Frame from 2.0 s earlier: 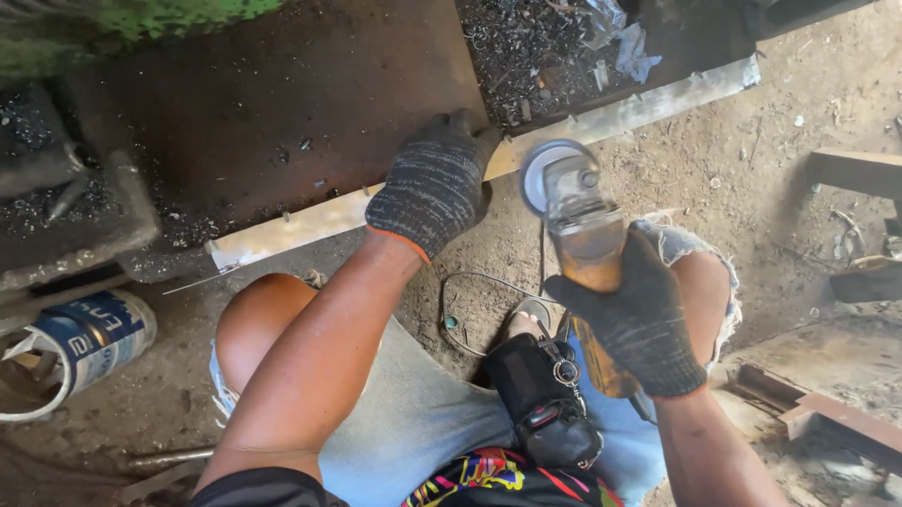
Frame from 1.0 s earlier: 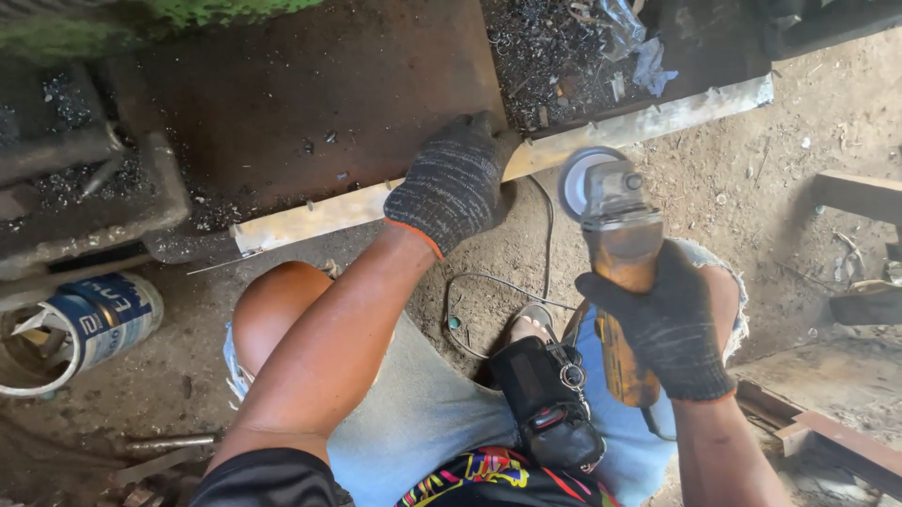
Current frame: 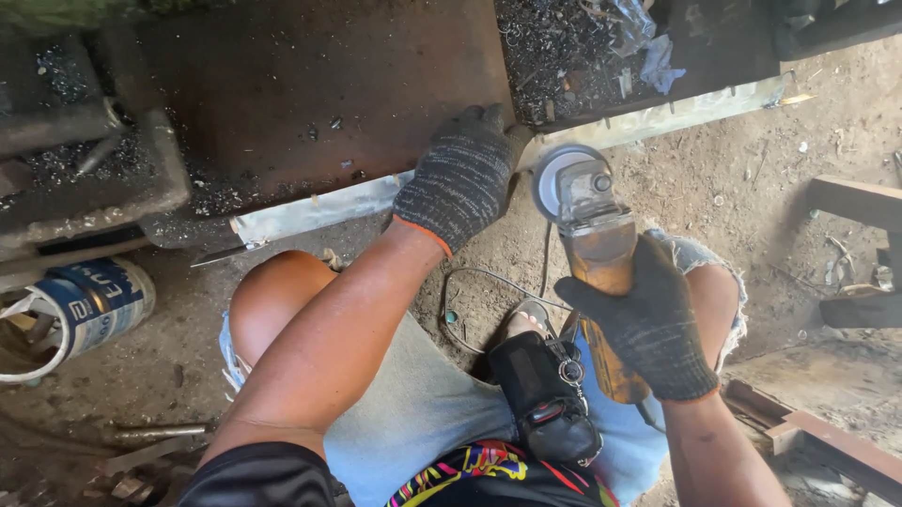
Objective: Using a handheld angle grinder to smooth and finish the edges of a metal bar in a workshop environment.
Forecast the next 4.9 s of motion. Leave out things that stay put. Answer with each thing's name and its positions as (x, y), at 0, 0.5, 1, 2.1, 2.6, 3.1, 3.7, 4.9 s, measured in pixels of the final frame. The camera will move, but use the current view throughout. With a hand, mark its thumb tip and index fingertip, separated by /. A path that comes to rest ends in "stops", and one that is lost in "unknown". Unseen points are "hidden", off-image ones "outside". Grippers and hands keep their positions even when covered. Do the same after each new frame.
yellow angle grinder: (602, 256) (600, 252) (602, 256) (613, 242) (607, 247) (618, 252) (617, 238) (615, 248)
left hand: (521, 176)/(521, 138) (528, 176)/(524, 145) (517, 170)/(520, 137) (516, 179)/(523, 140) (516, 179)/(521, 141) (517, 175)/(521, 140) (522, 176)/(526, 143) (483, 189)/(497, 165)
right hand: (559, 278)/(607, 247) (547, 271)/(595, 243) (569, 284)/(603, 269) (577, 266)/(607, 257) (571, 272)/(600, 266) (585, 273)/(614, 273) (565, 257)/(602, 238) (577, 262)/(612, 245)

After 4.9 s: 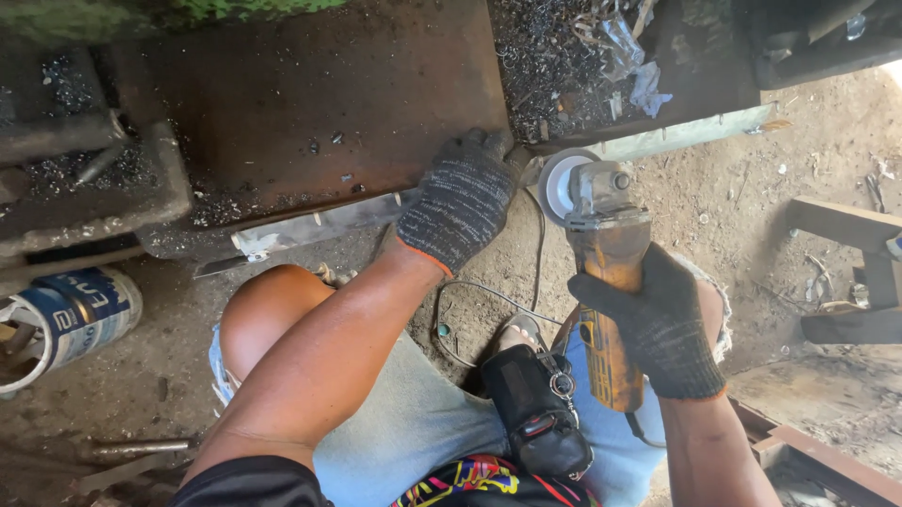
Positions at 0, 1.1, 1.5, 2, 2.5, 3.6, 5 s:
yellow angle grinder: (610, 263) (596, 272) (596, 282) (618, 284) (767, 294) (831, 297) (826, 303)
long shiny metal bar: (513, 176) (538, 166) (563, 161) (563, 160) (571, 161) (597, 146) (647, 143)
left hand: (482, 203)/(495, 180) (516, 196)/(519, 157) (515, 196)/(515, 156) (506, 193)/(512, 149) (508, 200)/(514, 148) (474, 201)/(449, 150) (524, 197)/(506, 141)
right hand: (574, 276)/(607, 260) (562, 294)/(597, 267) (561, 299)/(596, 273) (589, 300)/(613, 274) (773, 283)/(740, 285) (857, 310)/(816, 258) (873, 310)/(809, 262)

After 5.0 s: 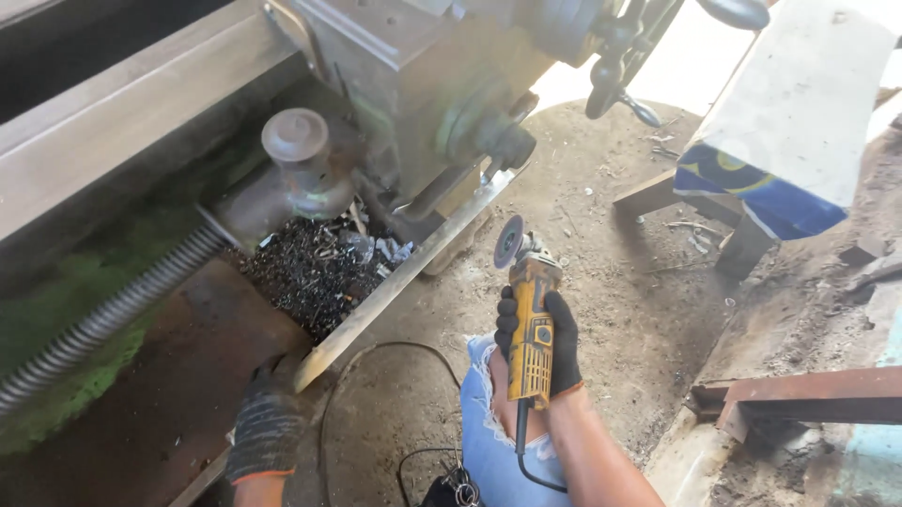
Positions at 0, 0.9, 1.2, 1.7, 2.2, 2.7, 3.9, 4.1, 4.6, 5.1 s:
yellow angle grinder: (531, 310) (498, 310) (460, 334) (442, 337) (435, 337) (438, 336) (413, 358) (390, 387) (400, 381) (429, 352)
long shiny metal bar: (395, 286) (399, 277) (381, 286) (377, 294) (374, 298) (380, 290) (380, 289) (381, 290) (384, 288) (376, 289)
left hand: (330, 377)/(300, 352) (318, 385)/(305, 361) (311, 388)/(300, 357) (316, 389)/(304, 359) (317, 390)/(302, 362) (319, 388)/(304, 361) (321, 386)/(307, 359) (320, 385)/(308, 361) (322, 385)/(309, 361) (306, 384)/(301, 363)
right hand: (550, 297)/(507, 292) (457, 332)/(456, 326) (446, 352)/(453, 338) (421, 357)/(444, 335) (416, 355)/(433, 337) (417, 352)/(439, 335) (395, 380)/(424, 360) (368, 412)/(402, 390) (379, 406)/(409, 382) (404, 370)/(431, 345)

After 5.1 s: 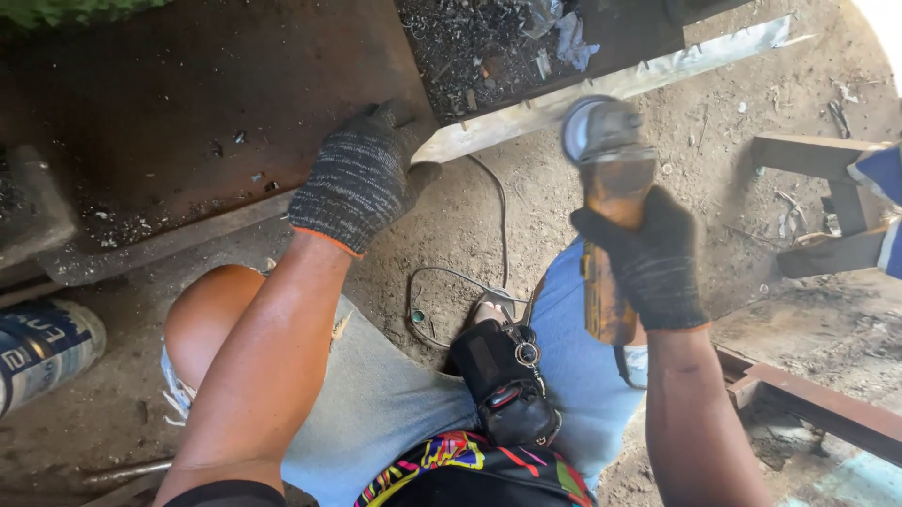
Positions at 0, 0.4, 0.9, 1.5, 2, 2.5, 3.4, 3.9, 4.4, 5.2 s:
yellow angle grinder: (615, 211) (580, 234) (586, 227) (583, 219) (579, 222) (577, 218) (595, 212) (595, 210) (602, 210) (608, 214)
right hand: (572, 215)/(613, 202) (546, 238)/(581, 230) (554, 233)/(579, 217) (554, 225)/(576, 210) (536, 228)/(555, 208) (535, 223)/(554, 208) (557, 221)/(577, 205) (557, 211)/(585, 192) (563, 212)/(591, 194) (569, 213)/(587, 200)

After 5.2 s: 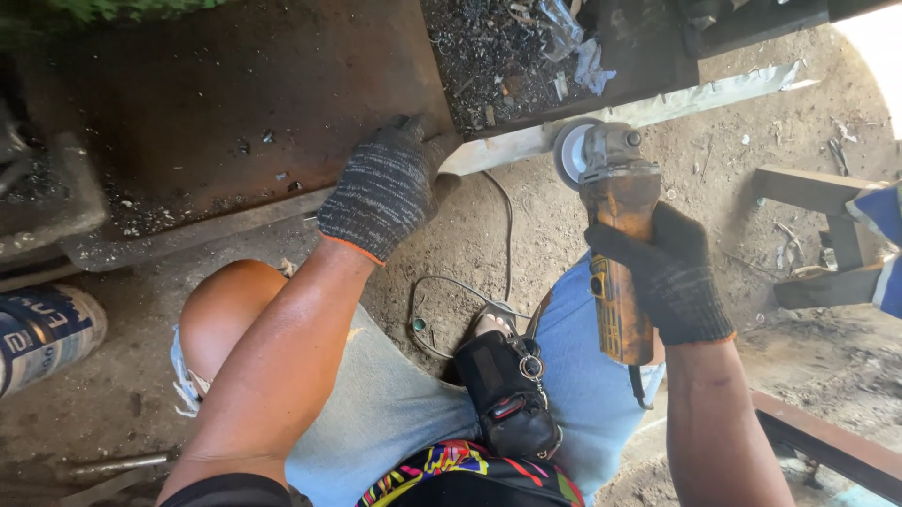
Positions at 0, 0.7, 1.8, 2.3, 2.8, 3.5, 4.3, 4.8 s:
yellow angle grinder: (622, 232) (622, 238) (629, 232) (631, 225) (630, 229) (653, 226) (643, 236) (646, 241)
long shiny metal bar: (620, 117) (618, 115) (620, 117) (622, 118) (621, 116) (622, 118) (623, 118) (645, 117)
right hand: (584, 229)/(601, 218) (592, 235)/(611, 226) (602, 223)/(618, 220) (608, 216)/(621, 216) (602, 223)/(616, 218) (630, 197)/(640, 215) (601, 226)/(628, 232) (613, 220)/(629, 231)

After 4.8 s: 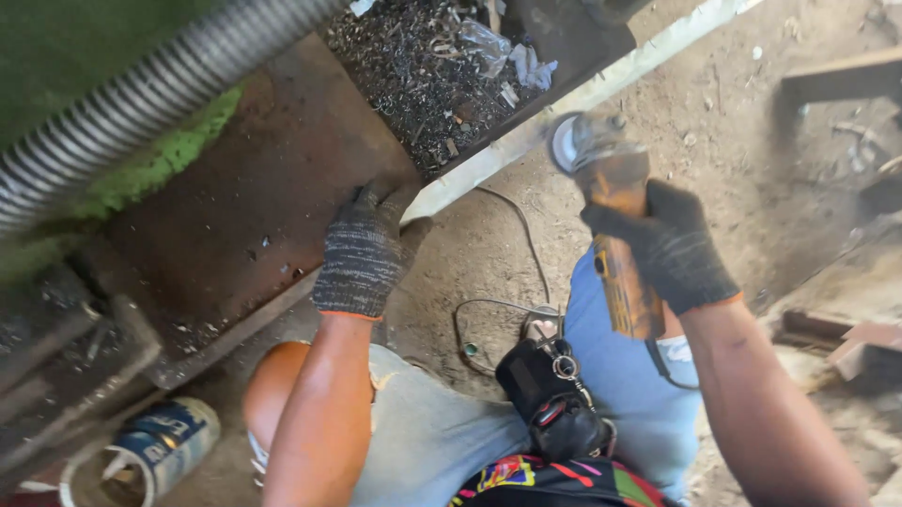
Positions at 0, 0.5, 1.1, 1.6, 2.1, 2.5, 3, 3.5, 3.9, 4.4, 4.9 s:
yellow angle grinder: (616, 218) (619, 217) (596, 238) (613, 213) (610, 223) (594, 229) (573, 252) (548, 254) (560, 252) (558, 240) (574, 229)
long shiny metal bar: (578, 101) (554, 113) (575, 104) (572, 103) (567, 106) (563, 110) (554, 114) (546, 120) (540, 122) stops
right hand: (575, 210)/(599, 214) (596, 211)/(616, 197) (564, 241)/(585, 226) (568, 205)/(593, 209) (576, 212)/(591, 209) (555, 226)/(575, 224) (549, 246)/(575, 249) (516, 259)/(545, 240) (535, 265)/(557, 240) (527, 253)/(547, 230) (546, 236)/(565, 221)

